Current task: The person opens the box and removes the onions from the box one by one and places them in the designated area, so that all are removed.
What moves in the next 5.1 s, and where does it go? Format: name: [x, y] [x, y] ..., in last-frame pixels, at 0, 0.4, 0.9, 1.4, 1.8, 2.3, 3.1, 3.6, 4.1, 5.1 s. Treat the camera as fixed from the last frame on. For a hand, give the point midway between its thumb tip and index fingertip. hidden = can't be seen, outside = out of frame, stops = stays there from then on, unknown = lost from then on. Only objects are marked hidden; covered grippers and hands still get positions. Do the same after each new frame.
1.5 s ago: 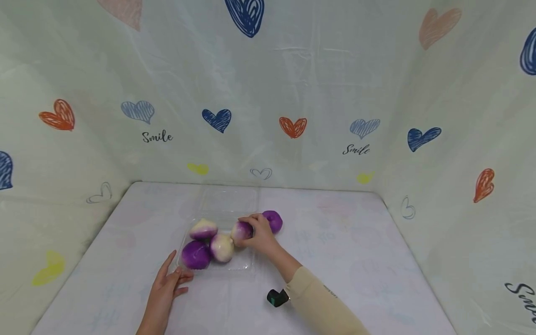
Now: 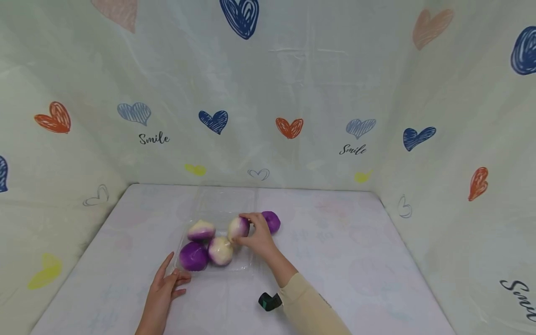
white and purple onion: [239, 229] [244, 225] [259, 221] [274, 221] [285, 221] [292, 223] stops
right hand: [232, 229] [240, 225] [259, 221] [275, 220] [287, 223] [295, 226] [299, 224] [297, 224] [295, 228] [295, 229]

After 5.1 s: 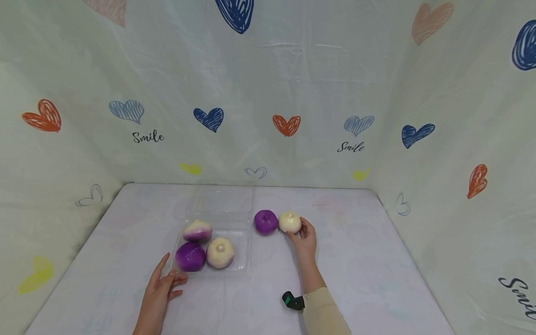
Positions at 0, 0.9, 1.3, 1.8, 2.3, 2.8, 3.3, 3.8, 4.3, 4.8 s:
right hand: [293, 227] [291, 227] [290, 226] [290, 226] [292, 228] [273, 228] [243, 235] [222, 248] [213, 256] [211, 256]

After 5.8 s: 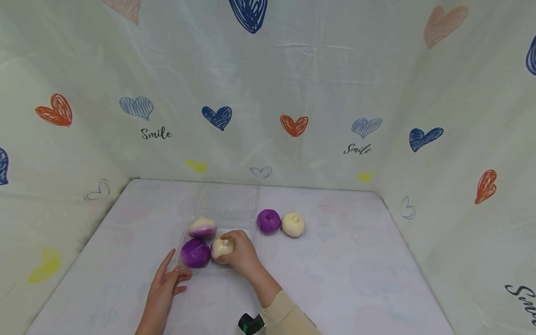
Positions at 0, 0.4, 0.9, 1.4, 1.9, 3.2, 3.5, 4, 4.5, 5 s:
white and purple onion: [224, 249] [225, 246] [235, 238] [253, 228] [272, 221] [314, 219] [319, 222] [321, 226] stops
right hand: [215, 252] [216, 249] [228, 240] [248, 229] [269, 223] [314, 221] [317, 222] [319, 226] stops

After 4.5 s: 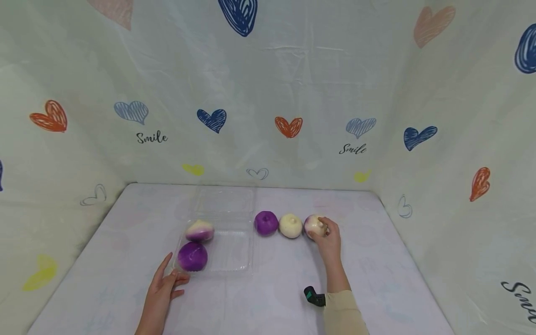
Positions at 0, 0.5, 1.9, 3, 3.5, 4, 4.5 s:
right hand: [313, 228] [312, 227] [310, 226] [290, 217] [264, 219] [239, 227] [219, 234]

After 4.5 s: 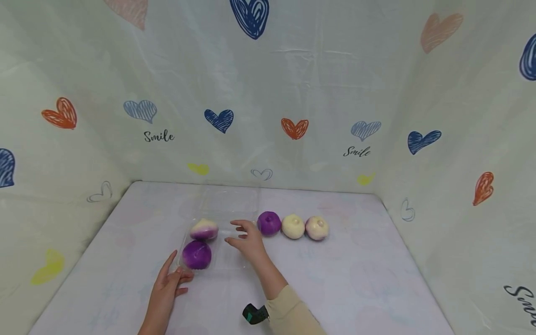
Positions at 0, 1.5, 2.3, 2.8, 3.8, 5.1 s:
flattish white and purple onion: [204, 231] [205, 230] [205, 229] [208, 229] [224, 234] [274, 233]
right hand: [224, 233] [198, 231] [200, 229] [205, 228] [222, 231] [272, 233]

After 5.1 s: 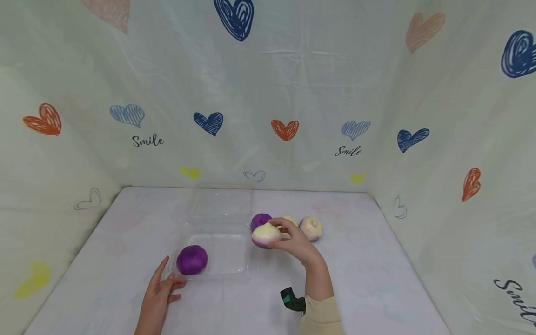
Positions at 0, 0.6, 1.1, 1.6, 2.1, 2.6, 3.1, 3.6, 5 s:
flattish white and purple onion: [266, 235] [290, 227] [306, 224] [321, 223] [333, 228] stops
right hand: [265, 235] [290, 228] [305, 225] [321, 226] [333, 230] [338, 234] stops

